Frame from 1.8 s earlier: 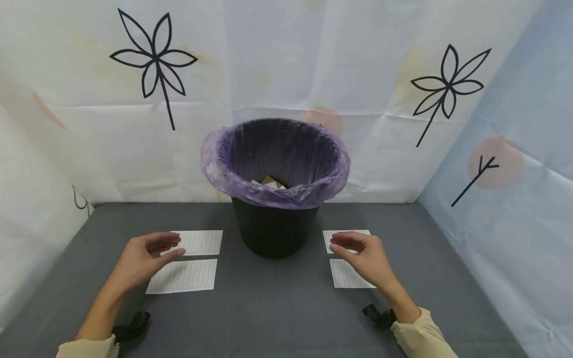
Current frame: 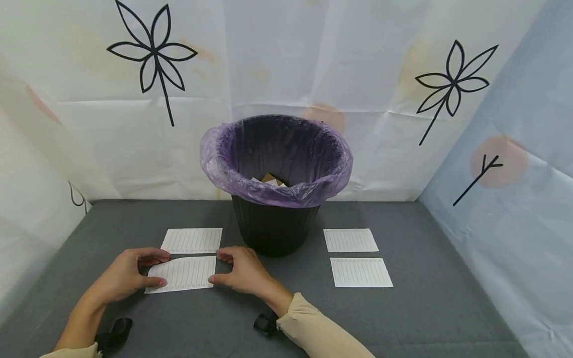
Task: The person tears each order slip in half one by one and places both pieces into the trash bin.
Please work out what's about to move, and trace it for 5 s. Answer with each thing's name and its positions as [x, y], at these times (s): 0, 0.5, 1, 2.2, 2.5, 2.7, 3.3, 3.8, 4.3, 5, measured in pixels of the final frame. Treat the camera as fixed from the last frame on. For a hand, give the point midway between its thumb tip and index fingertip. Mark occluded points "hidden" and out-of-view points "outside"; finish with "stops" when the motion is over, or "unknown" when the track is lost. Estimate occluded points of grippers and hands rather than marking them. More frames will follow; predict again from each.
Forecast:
white lined order slip: [183, 273] [182, 273] [182, 275] [195, 272] [207, 272] [218, 270] [257, 262] [278, 263] stops
left hand: [165, 273] [167, 275] [166, 275] [182, 266] [196, 263] [206, 261] [246, 253] [266, 253] [274, 255] [276, 254]
right hand: [209, 268] [208, 265] [200, 268] [217, 264] [232, 261] [243, 260] [283, 251] [293, 248] [291, 249] [287, 251]

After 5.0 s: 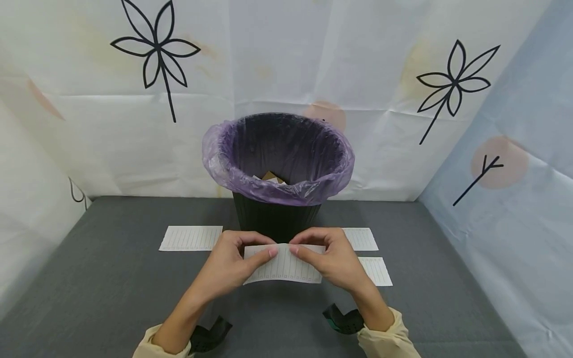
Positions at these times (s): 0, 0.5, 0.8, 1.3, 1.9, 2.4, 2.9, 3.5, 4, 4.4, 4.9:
white lined order slip: [283, 264] [283, 265] [283, 267] [282, 268] [277, 267] [275, 268] [271, 264] [274, 262] [274, 257] [274, 252] [242, 249]
left hand: [277, 252] [282, 253] [282, 254] [281, 255] [276, 253] [274, 252] [269, 246] [265, 250] [260, 243] [252, 237] [242, 230]
right hand: [288, 249] [284, 253] [283, 254] [282, 256] [277, 255] [275, 254] [277, 252] [285, 248] [290, 245] [297, 240] [314, 230]

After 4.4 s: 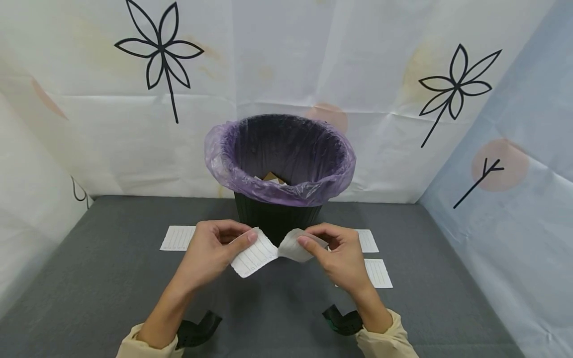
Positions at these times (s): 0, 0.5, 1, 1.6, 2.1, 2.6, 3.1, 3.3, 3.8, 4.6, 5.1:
white lined order slip: [276, 253] [244, 249] [232, 228] [225, 162] [243, 121] [264, 107] [270, 117] [269, 120] hidden hidden hidden
torn half of white order slip: hidden [314, 241] [338, 219] [351, 165] [349, 123] [331, 105] [309, 111] [306, 115] hidden hidden hidden
left hand: [254, 238] [244, 231] [228, 209] [227, 140] [251, 98] [272, 85] [272, 99] [273, 104] [270, 108] [268, 133] [262, 155]
right hand: [299, 241] [315, 231] [339, 211] [352, 156] [345, 110] [323, 94] [306, 98] [303, 102] [300, 112] [314, 141] [329, 156]

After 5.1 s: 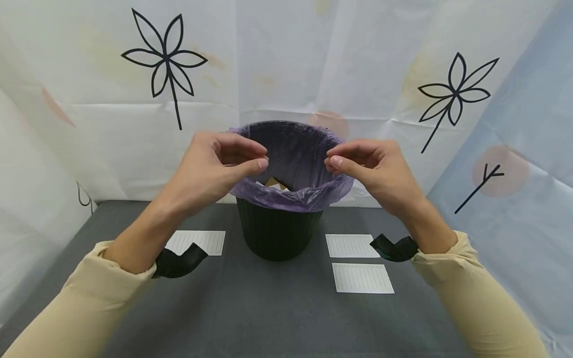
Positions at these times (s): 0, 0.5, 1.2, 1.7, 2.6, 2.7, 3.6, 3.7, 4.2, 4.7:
left hand: [264, 161] [263, 194] [258, 227] [256, 240] [260, 251] [262, 252] [312, 277] [318, 275] [338, 270] [344, 270]
right hand: [330, 161] [327, 195] [322, 231] [313, 245] [316, 248] [320, 246] [353, 252] [358, 254] [379, 263] [379, 267]

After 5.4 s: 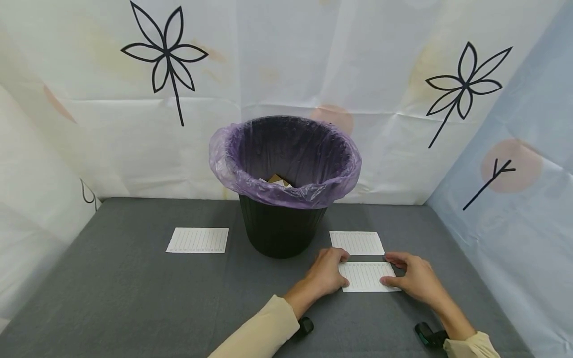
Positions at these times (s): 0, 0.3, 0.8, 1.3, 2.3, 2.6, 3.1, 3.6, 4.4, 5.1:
white lined order slip: [369, 276] [370, 275] [376, 276] [377, 274] [338, 264] [317, 258] [297, 255] [295, 254] [290, 264] [295, 270]
left hand: [348, 273] [347, 273] [348, 271] [353, 263] [309, 252] [292, 248] [273, 243] [272, 245] [279, 252] [286, 257]
right hand: [383, 270] [382, 272] [381, 266] [385, 263] [347, 255] [330, 252] [313, 248] [310, 247] [301, 251] [294, 254]

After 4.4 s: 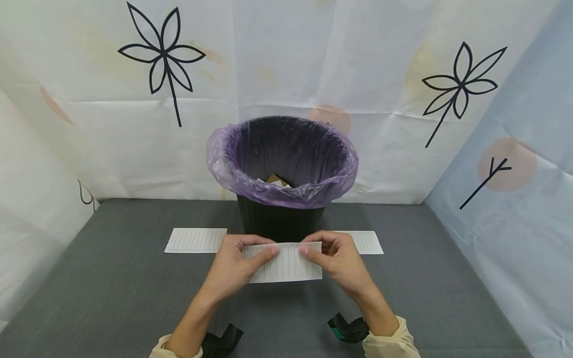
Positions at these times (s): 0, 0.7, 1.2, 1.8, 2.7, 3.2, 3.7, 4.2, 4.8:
right hand: [299, 251] [292, 254] [291, 255] [291, 257] [289, 257] stops

